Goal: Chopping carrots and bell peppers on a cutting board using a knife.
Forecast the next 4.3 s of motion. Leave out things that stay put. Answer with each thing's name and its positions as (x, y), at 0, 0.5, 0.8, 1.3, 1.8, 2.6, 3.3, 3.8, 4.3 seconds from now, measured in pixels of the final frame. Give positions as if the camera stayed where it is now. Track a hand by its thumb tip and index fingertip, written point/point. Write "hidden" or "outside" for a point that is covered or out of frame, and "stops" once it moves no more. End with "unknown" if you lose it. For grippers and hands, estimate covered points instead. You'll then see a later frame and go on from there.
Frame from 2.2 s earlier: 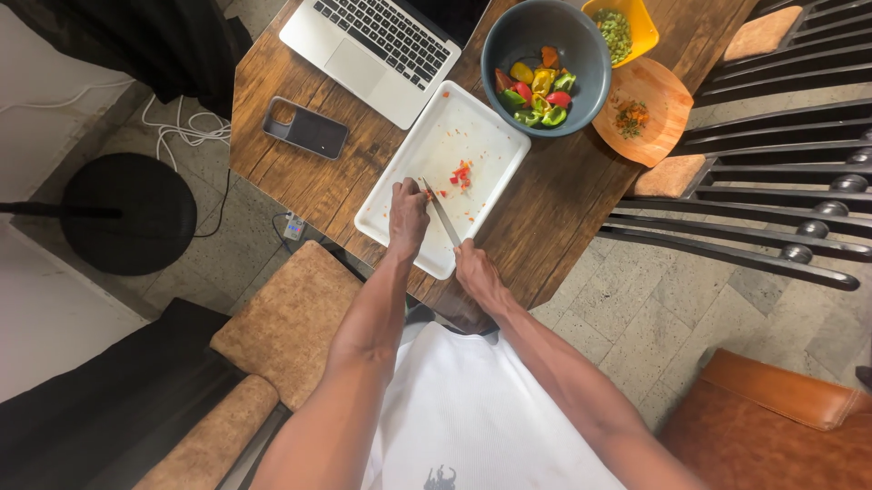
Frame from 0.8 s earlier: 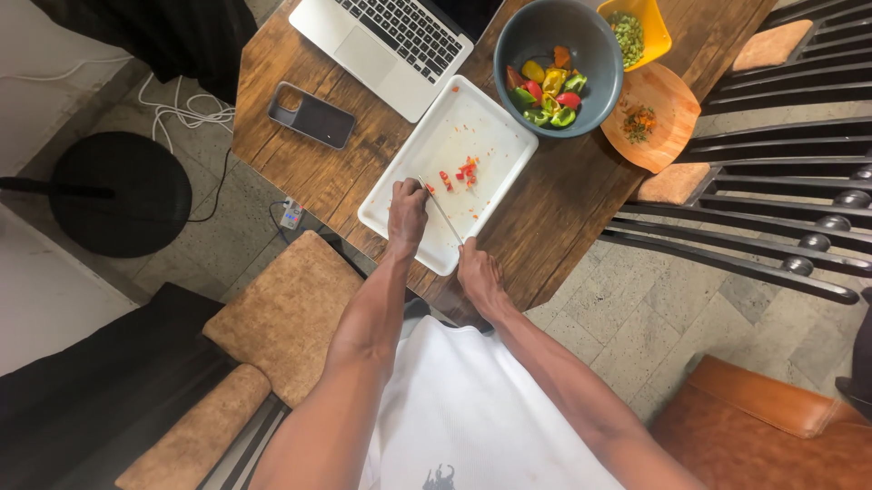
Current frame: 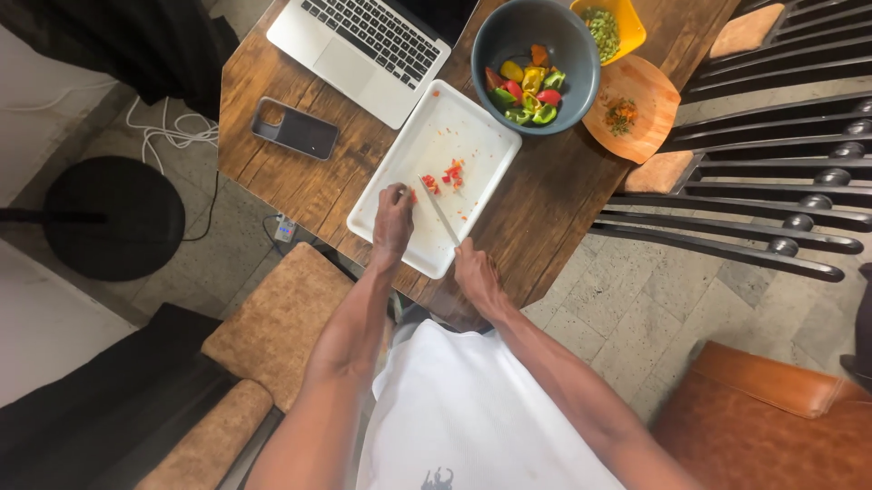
kitchen knife: (446, 223) (439, 229) (436, 222) (452, 228) (442, 232) (454, 233) (446, 235) (441, 237) (441, 248)
right hand: (457, 248)/(466, 254) (450, 255)/(458, 260) (445, 246)/(455, 249) (462, 255)/(467, 259) (454, 258)/(462, 263) (478, 260)/(481, 262) (461, 260)/(471, 265) (456, 257)/(464, 264) (458, 270)/(468, 277)

